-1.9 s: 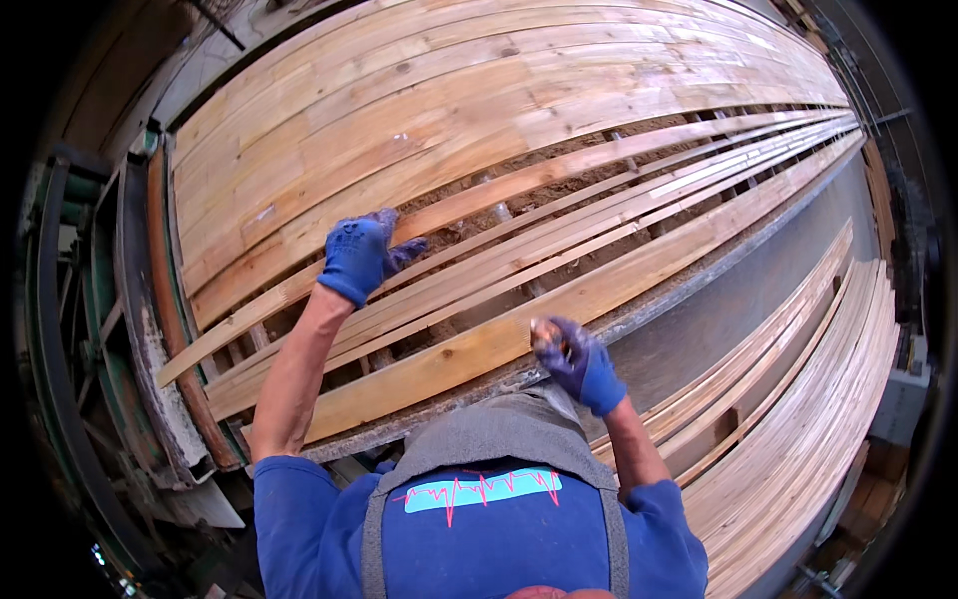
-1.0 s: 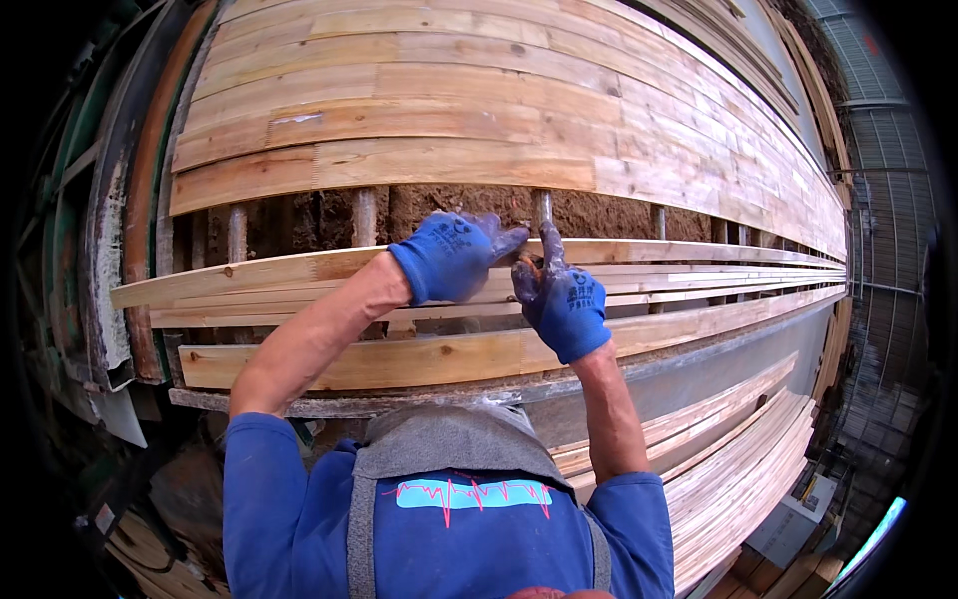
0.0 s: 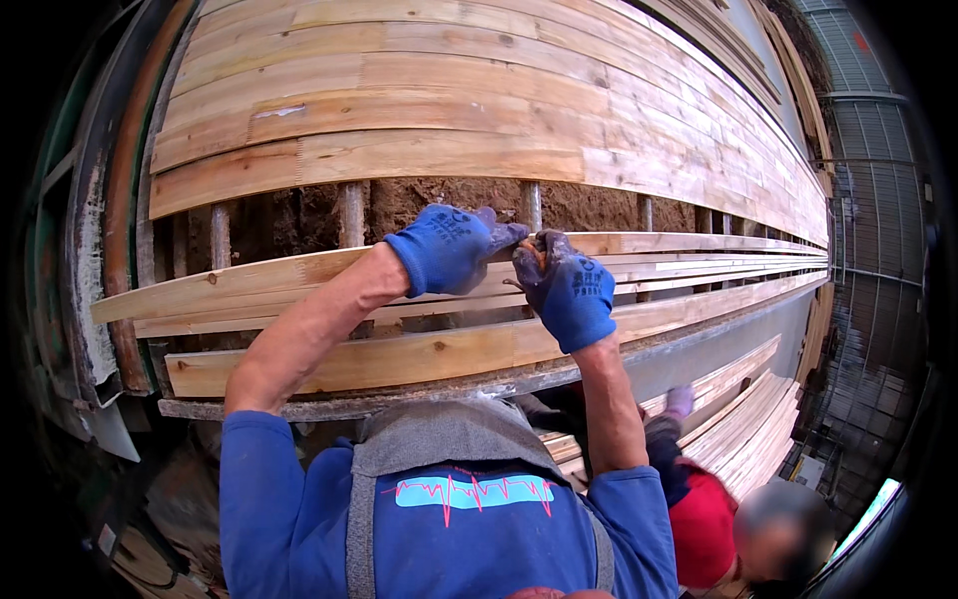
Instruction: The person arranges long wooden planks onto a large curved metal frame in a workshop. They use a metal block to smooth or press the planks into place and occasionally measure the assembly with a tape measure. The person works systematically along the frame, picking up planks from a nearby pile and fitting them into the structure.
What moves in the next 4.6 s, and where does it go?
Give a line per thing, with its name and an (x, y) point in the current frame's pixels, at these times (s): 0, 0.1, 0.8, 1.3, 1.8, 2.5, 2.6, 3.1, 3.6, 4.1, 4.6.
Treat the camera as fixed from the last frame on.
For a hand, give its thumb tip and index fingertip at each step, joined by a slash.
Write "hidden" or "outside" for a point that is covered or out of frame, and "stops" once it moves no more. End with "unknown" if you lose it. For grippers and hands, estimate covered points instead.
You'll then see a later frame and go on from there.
orange tape measure: (531, 258) (534, 261) (531, 323) (528, 321) (506, 365) (480, 412) (475, 418) (450, 488) (458, 555) (485, 555) (440, 537)
long narrow wooden strip: (587, 243) (588, 246) (566, 238) (564, 239) (667, 250) (700, 323) (697, 329) (674, 350) hidden hidden hidden
left hand: (480, 256)/(522, 234) (481, 261)/(523, 238) (478, 258)/(521, 222) (473, 257)/(512, 224) (447, 232)/(474, 198) (438, 215)/(434, 195) (435, 209)/(431, 185) (440, 197)/(439, 170) (447, 256)/(442, 215) (463, 436)/(462, 424) (496, 502)/(492, 494)
right hand: (522, 255)/(541, 252) (524, 262)/(542, 259) (529, 322)/(528, 307) (524, 321)/(523, 303) (504, 299)/(500, 283) (491, 403)/(484, 391) (491, 407)/(484, 398) (440, 504)/(442, 479) (451, 564)/(458, 544) (481, 559)/(487, 549) (451, 533)/(447, 532)

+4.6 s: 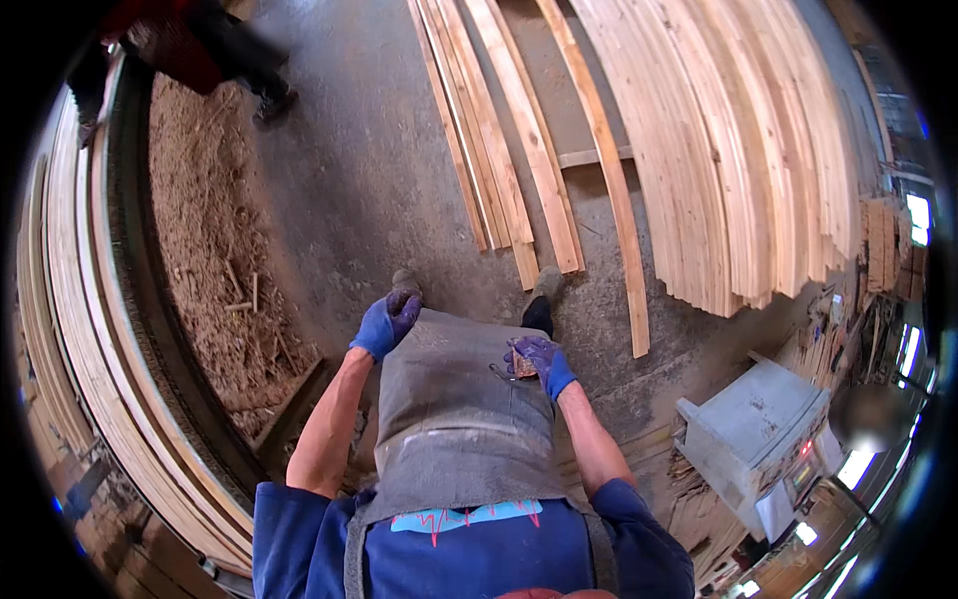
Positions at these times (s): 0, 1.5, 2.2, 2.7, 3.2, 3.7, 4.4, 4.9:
orange tape measure: (521, 362) (514, 332) (554, 307) (435, 296) (468, 282) (536, 258) (538, 266) (563, 284)
long narrow wooden strip: (457, 105) (456, 122) (414, 87) (373, 106) (381, 124) (379, 153) (361, 113) (414, 28)
left hand: (416, 307)/(416, 303) (476, 254)/(488, 260) (427, 268)/(474, 262) (400, 288)/(470, 279) (432, 278)/(482, 281) (426, 280)/(462, 284) (421, 282)/(458, 288) (467, 234)/(499, 245)
right hand: (520, 341)/(518, 346) (500, 317)/(498, 318) (561, 331)/(546, 307) (442, 301)/(432, 284) (474, 295)/(459, 270) (541, 269)/(523, 250) (546, 273)/(529, 258) (557, 291)/(550, 269)

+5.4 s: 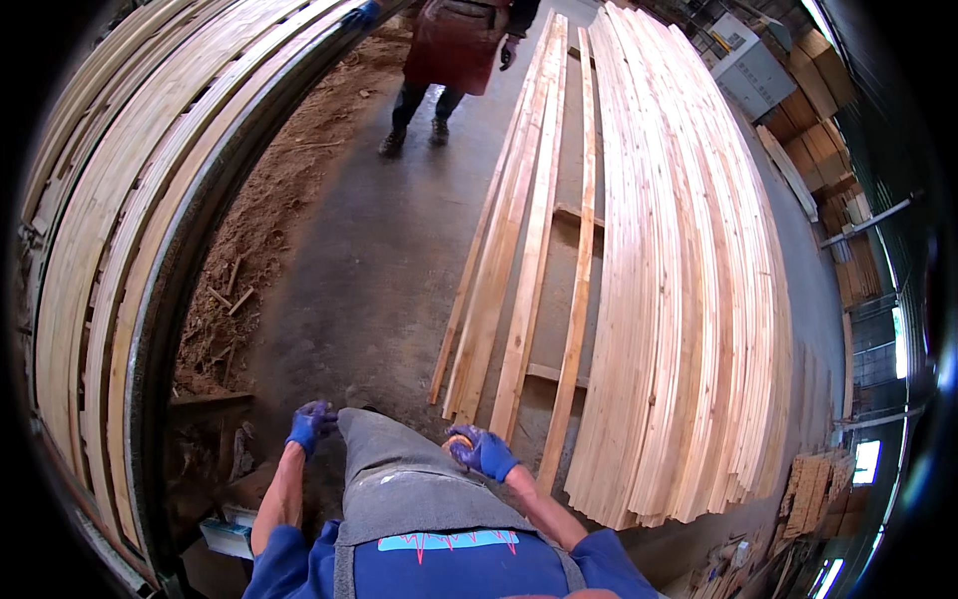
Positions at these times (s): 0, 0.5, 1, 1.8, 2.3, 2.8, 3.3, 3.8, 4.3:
orange tape measure: (458, 445) (321, 489) (142, 508) hidden hidden hidden hidden hidden hidden
bundle of long wooden strips: (172, 157) (172, 157) (172, 157) (172, 157) (172, 157) (172, 157) (129, 272) (129, 221) (138, 209)
left hand: (324, 401)/(331, 407) (265, 440)/(275, 441) (269, 495)/(280, 493) (117, 526)/(111, 508) unknown
right hand: (449, 444)/(450, 430) (163, 497)/(145, 492) (94, 426)/(95, 443) (111, 502)/(94, 505) (112, 387)/(108, 379) (88, 364)/(83, 355) (101, 370)/(108, 360) (105, 379)/(118, 367) (102, 394)/(113, 382)

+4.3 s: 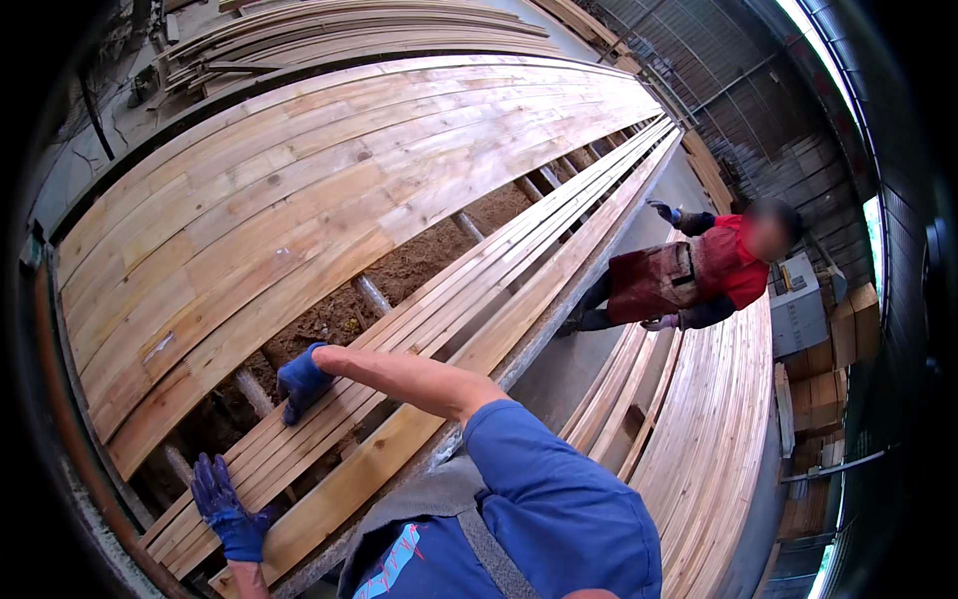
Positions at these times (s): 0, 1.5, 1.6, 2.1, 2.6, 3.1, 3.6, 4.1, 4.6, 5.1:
bundle of long wooden strips: (486, 270) (329, 316) stops
teal box-shaped glue applicator: (340, 588) (340, 588) (340, 588) (340, 588) (336, 579) outside (284, 445) (136, 571) (231, 494) (335, 396)
left hand: (273, 511)/(217, 457) (314, 460)/(273, 449) (323, 500)/(286, 501) (481, 566)/(482, 560) (549, 542)/(551, 537) (478, 570)/(478, 565) (493, 511)/(493, 509) (461, 548)/(461, 544) (434, 550)/(433, 542) (467, 515)/(471, 509)
right hand: (293, 425)/(300, 406) (478, 349)/(470, 331) (466, 356)/(456, 338) (447, 540)/(430, 537) (348, 564)/(341, 557) outside (306, 407)/(325, 394) (147, 557)/(153, 543) (265, 462)/(260, 448) (368, 352)/(381, 343)

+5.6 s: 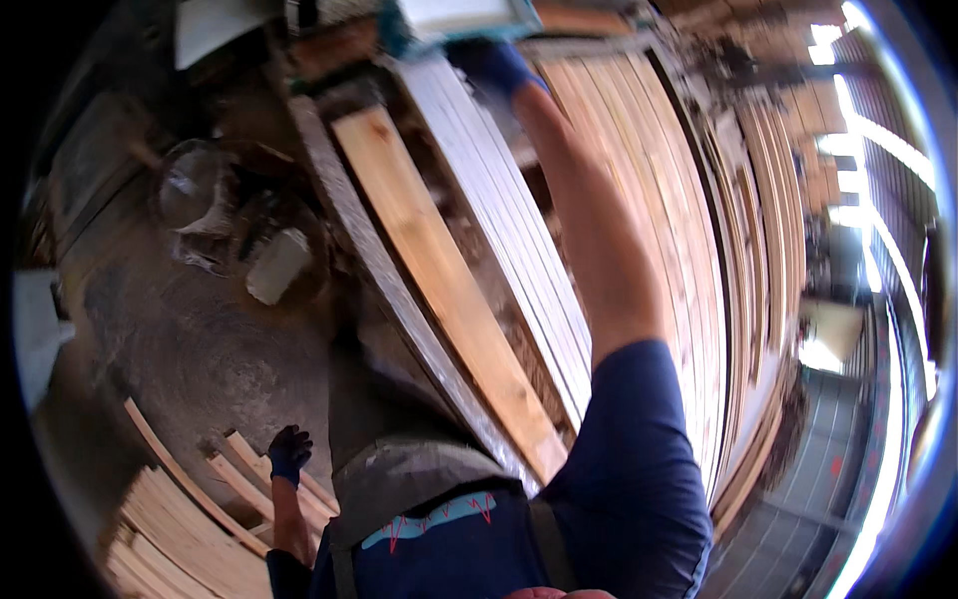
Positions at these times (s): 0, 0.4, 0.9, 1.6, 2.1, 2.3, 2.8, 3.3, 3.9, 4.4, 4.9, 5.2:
teal box-shaped glue applicator: (457, 18) (578, 262) (646, 496) (650, 539) (650, 552) (654, 558) (656, 571) (659, 577) (657, 585) (653, 596) (661, 581) (661, 575)
left hand: (286, 424)/(295, 425) (301, 424)/(311, 423) (371, 456)/(375, 453) (463, 541)/(463, 537) (503, 569)/(500, 563) (510, 581)/(508, 574) (531, 596)/(529, 593) outside outside (647, 586)/(641, 580) (643, 596)/(643, 595) (636, 597)/(638, 597)
right hand: (452, 55)/(454, 56) (562, 295)/(565, 295) (634, 496)/(631, 489) (642, 536)/(641, 532) (647, 549)/(646, 545) (649, 556)/(647, 552) (653, 569)/(653, 566) (655, 575)/(655, 573) (653, 584)/(653, 582) (649, 596)/(650, 594) (658, 579)/(658, 577) (654, 577)/(655, 572)

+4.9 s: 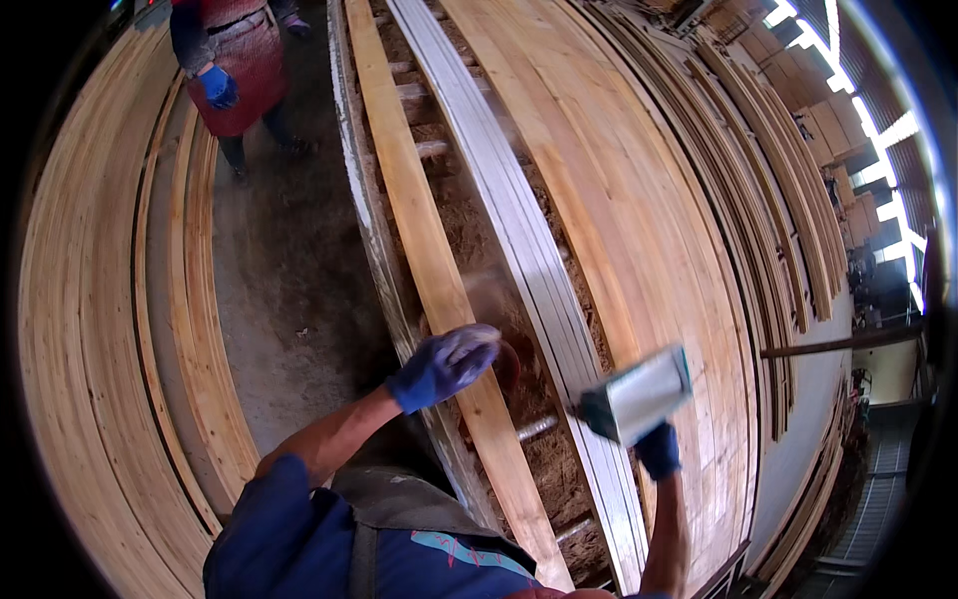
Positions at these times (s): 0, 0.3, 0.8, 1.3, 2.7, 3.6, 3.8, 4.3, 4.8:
teal box-shaped glue applicator: (635, 397) (515, 111) (438, 78) (623, 418) outside outside outside (674, 539) (674, 569)
left hand: (494, 355)/(498, 339) (445, 308)/(443, 279) (441, 311)/(444, 284) (391, 316)/(403, 293) outside outside outside (430, 587)/(431, 583) (387, 577)/(388, 579)
right hand: (630, 429)/(630, 422) (505, 145)/(514, 152) (459, 86)/(464, 83) (617, 452)/(619, 440) outside outside outside (663, 556)/(666, 550) (660, 585)/(658, 579)

